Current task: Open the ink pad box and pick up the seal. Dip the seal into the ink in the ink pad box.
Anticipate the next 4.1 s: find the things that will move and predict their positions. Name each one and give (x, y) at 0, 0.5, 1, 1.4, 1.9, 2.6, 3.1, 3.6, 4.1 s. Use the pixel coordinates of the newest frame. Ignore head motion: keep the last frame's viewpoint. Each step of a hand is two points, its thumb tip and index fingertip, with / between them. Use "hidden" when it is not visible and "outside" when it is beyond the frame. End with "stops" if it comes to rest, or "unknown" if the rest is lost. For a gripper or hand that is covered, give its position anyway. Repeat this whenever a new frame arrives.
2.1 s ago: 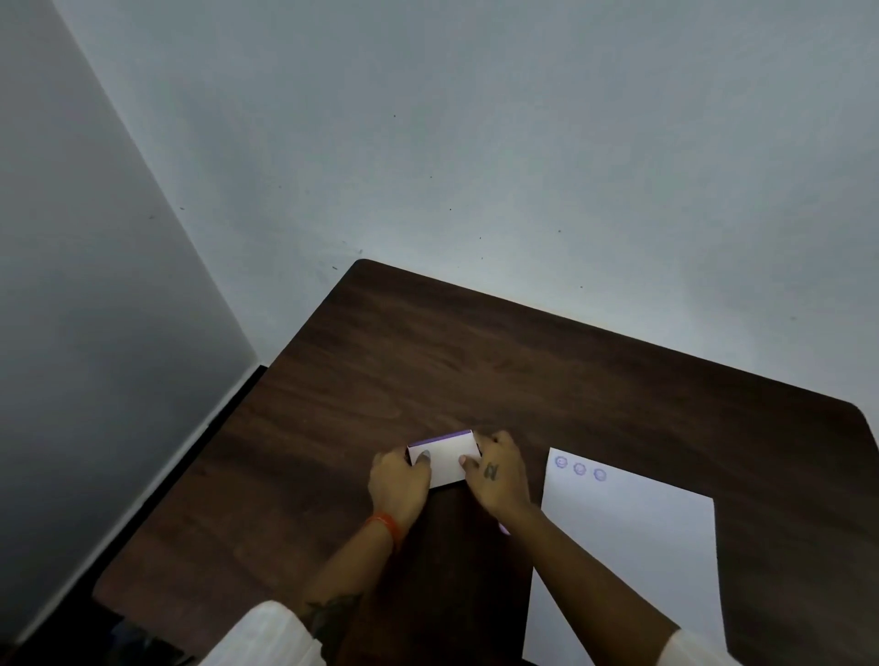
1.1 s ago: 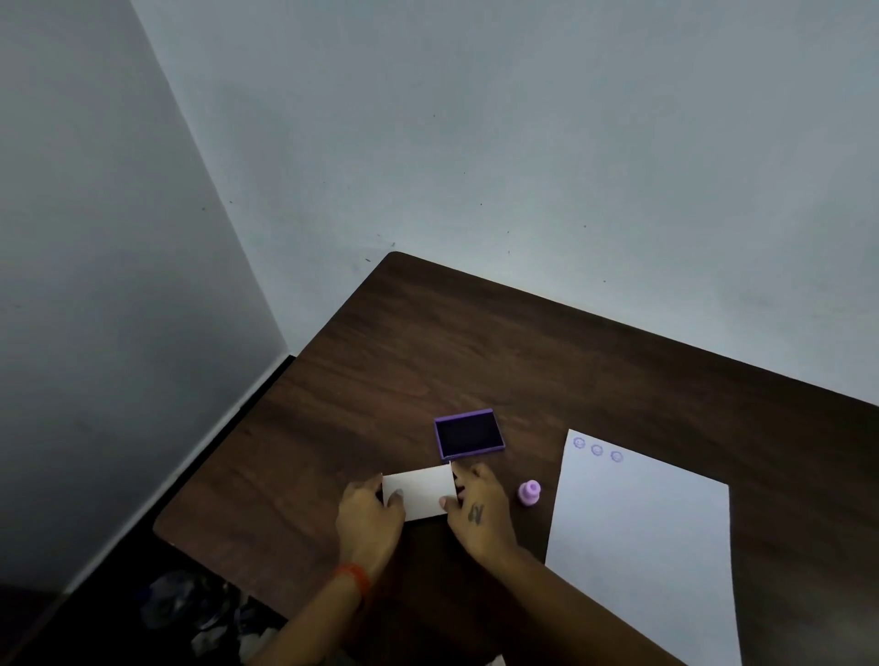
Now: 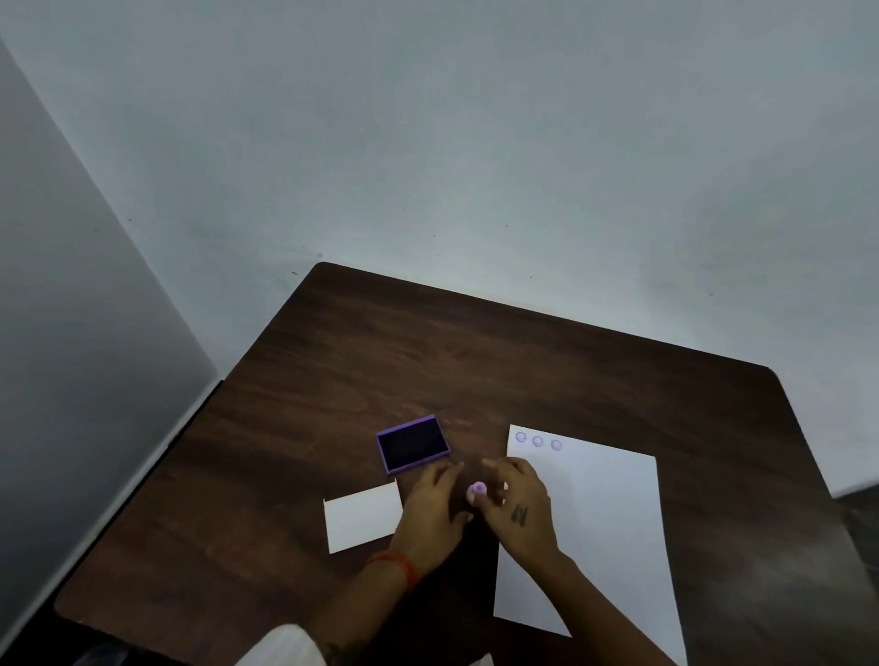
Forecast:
small pink seal stamp: (478, 490) (477, 489) (480, 479) (480, 482) (490, 484) (517, 464) (525, 455) (468, 438) (393, 436)
left hand: (467, 507)/(464, 462) (467, 493)/(473, 483) (480, 485)/(484, 474) (480, 487)/(482, 475) (485, 486)/(484, 475) (477, 499)/(479, 488) (476, 506)/(474, 495) (394, 465)/(374, 413) (394, 465)/(376, 418)
right hand: (465, 470)/(484, 465) (468, 490)/(472, 490) (480, 468)/(484, 464) (480, 465)/(486, 461) (483, 468)/(487, 469) (517, 474)/(511, 463) (527, 468)/(515, 456) (469, 451)/(464, 430) (401, 439)/(395, 434)

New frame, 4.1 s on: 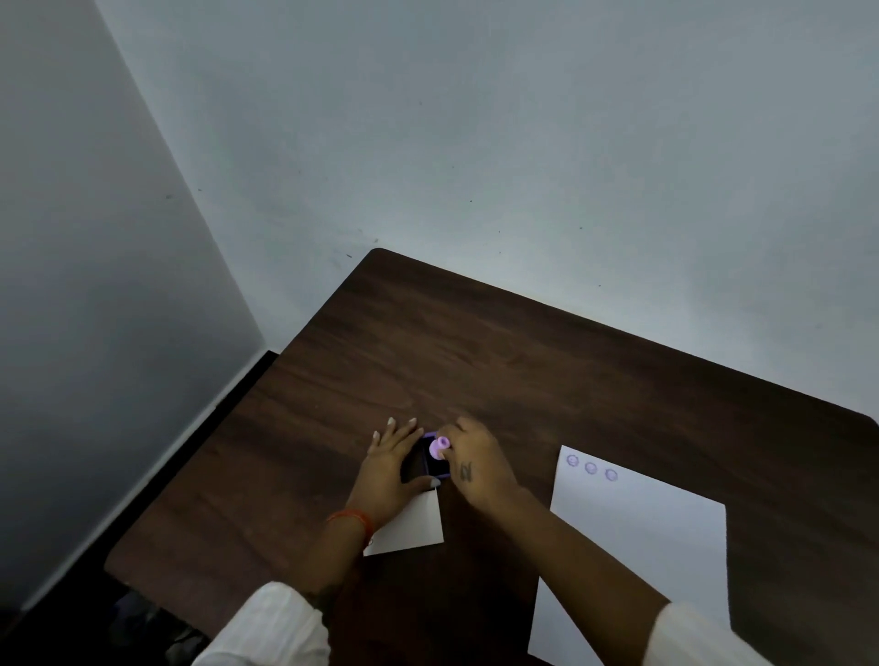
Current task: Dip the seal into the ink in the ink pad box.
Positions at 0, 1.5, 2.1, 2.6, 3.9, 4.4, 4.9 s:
right hand: (446, 446)/(440, 440) (440, 455)/(432, 433) (448, 444)/(447, 440) (439, 468)/(434, 438) (439, 463)/(434, 446) (451, 456)/(447, 445) (447, 453)/(442, 440)

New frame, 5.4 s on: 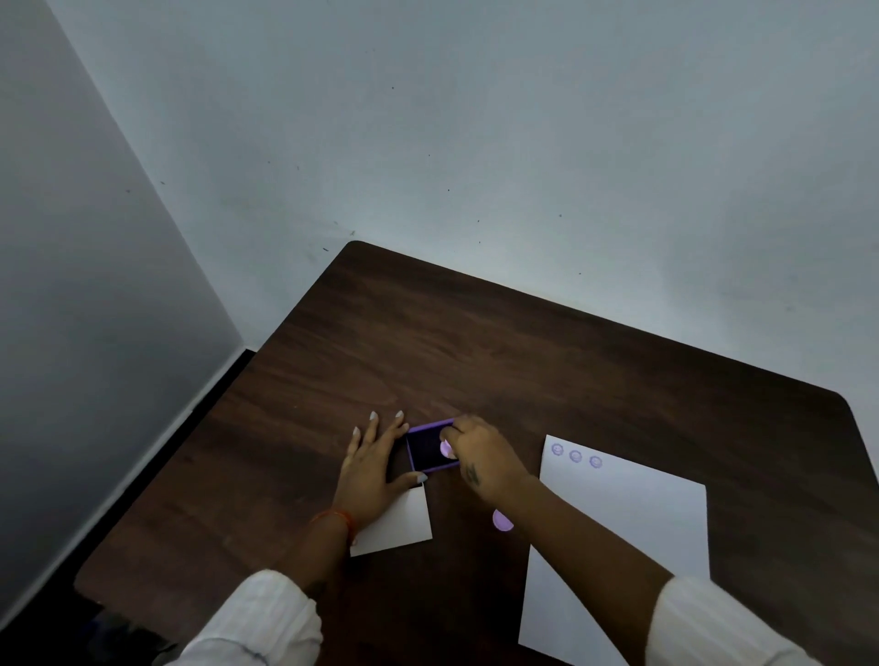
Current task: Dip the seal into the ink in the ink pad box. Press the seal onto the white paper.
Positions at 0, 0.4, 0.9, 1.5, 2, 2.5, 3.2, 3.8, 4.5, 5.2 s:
small pink seal stamp: (448, 448) (447, 447) (459, 443) (463, 435) (460, 429) (456, 430) (572, 467) (670, 487) (623, 467) (615, 466)
left hand: (426, 469)/(406, 416) (426, 468)/(407, 415) (425, 468)/(406, 415) (425, 469)/(406, 416) (425, 468)/(406, 416) (425, 468)/(406, 415) (431, 458)/(409, 410) (586, 493)/(581, 433) (579, 497)/(575, 433) (580, 498)/(574, 434)
right hand: (447, 444)/(443, 435) (449, 443)/(445, 436) (459, 439)/(458, 430) (468, 427)/(467, 436) (461, 420)/(460, 418) (460, 440)/(456, 419) (575, 475)/(560, 462) (671, 489)/(656, 483) (617, 456)/(625, 463) (608, 459)/(618, 455)

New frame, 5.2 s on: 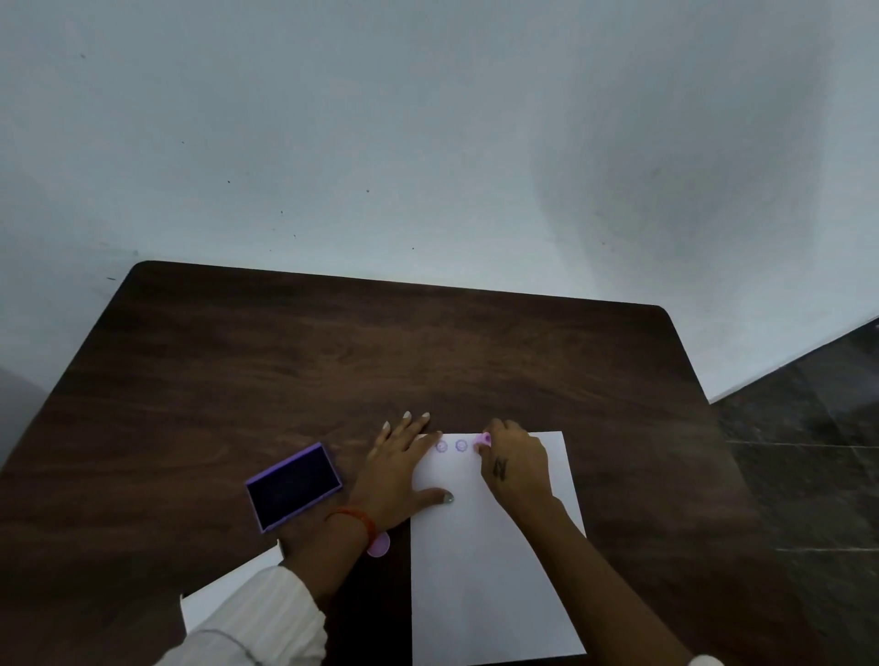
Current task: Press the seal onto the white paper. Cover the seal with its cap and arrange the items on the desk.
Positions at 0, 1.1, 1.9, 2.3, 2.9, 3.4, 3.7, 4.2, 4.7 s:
small pink seal stamp: (483, 441) (480, 443) (517, 441) (503, 501) (484, 531) (435, 547) (409, 560) (403, 571) (404, 569)
round pink seal cap: (379, 545) (379, 545) (379, 545) (379, 545) (376, 540) (388, 560) (383, 571) stops
left hand: (453, 487)/(439, 421) (454, 488)/(439, 422) (454, 483)/(436, 415) (404, 536)/(381, 465) (384, 549)/(380, 524) (394, 570)/(394, 545) (397, 575)/(396, 553) (393, 583)/(397, 560) (392, 584)/(394, 558)
right hand: (474, 437)/(485, 428) (473, 443)/(478, 430) (513, 439)/(508, 441) (506, 502)/(490, 498) (486, 534)/(470, 530) (437, 543)/(424, 535) (396, 553)/(399, 544) (387, 565)/(394, 557) (390, 566)/(394, 538)

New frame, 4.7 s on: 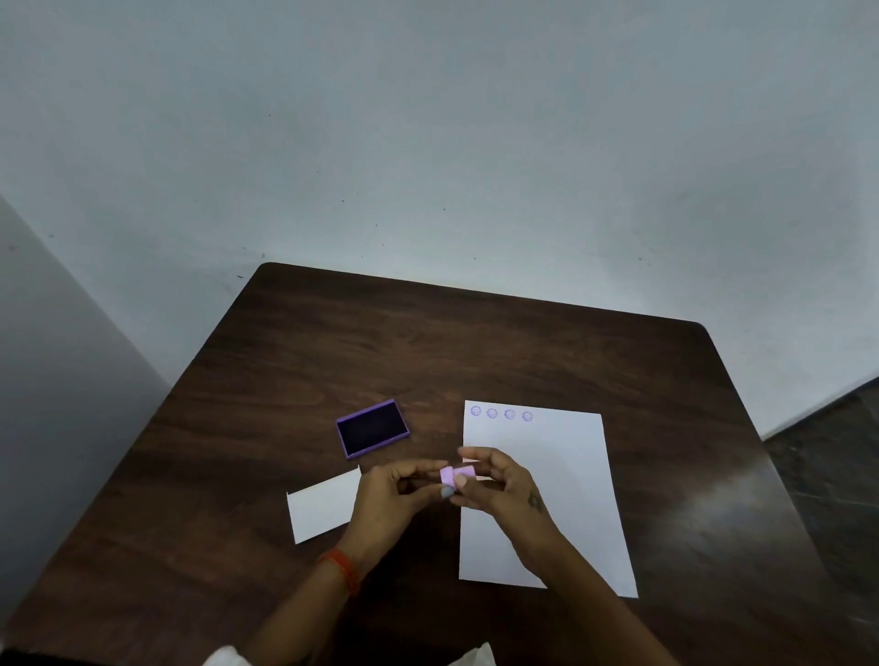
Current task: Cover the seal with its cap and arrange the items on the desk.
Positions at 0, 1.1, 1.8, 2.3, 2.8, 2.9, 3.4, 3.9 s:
white ink pad lid: (324, 505) (324, 505) (332, 504) (341, 491) (372, 428) (376, 429) stops
small pink seal stamp: (461, 475) (437, 457) (433, 459) (433, 459) hidden hidden hidden hidden
round pink seal cap: (446, 477) (431, 461) (432, 467) (432, 467) hidden hidden hidden hidden
left hand: (452, 483)/(455, 463) (417, 481)/(405, 442) (303, 498)/(273, 475) (321, 503)/(296, 485) (356, 441)/(336, 427) (359, 441)/(338, 427) (360, 445)/(340, 429) (350, 442)/(337, 428)
right hand: (450, 472)/(454, 456) (435, 441)/(431, 465) (359, 494)/(365, 465) (356, 489)/(363, 459) (386, 417)/(392, 400) (388, 416)/(395, 399) stops

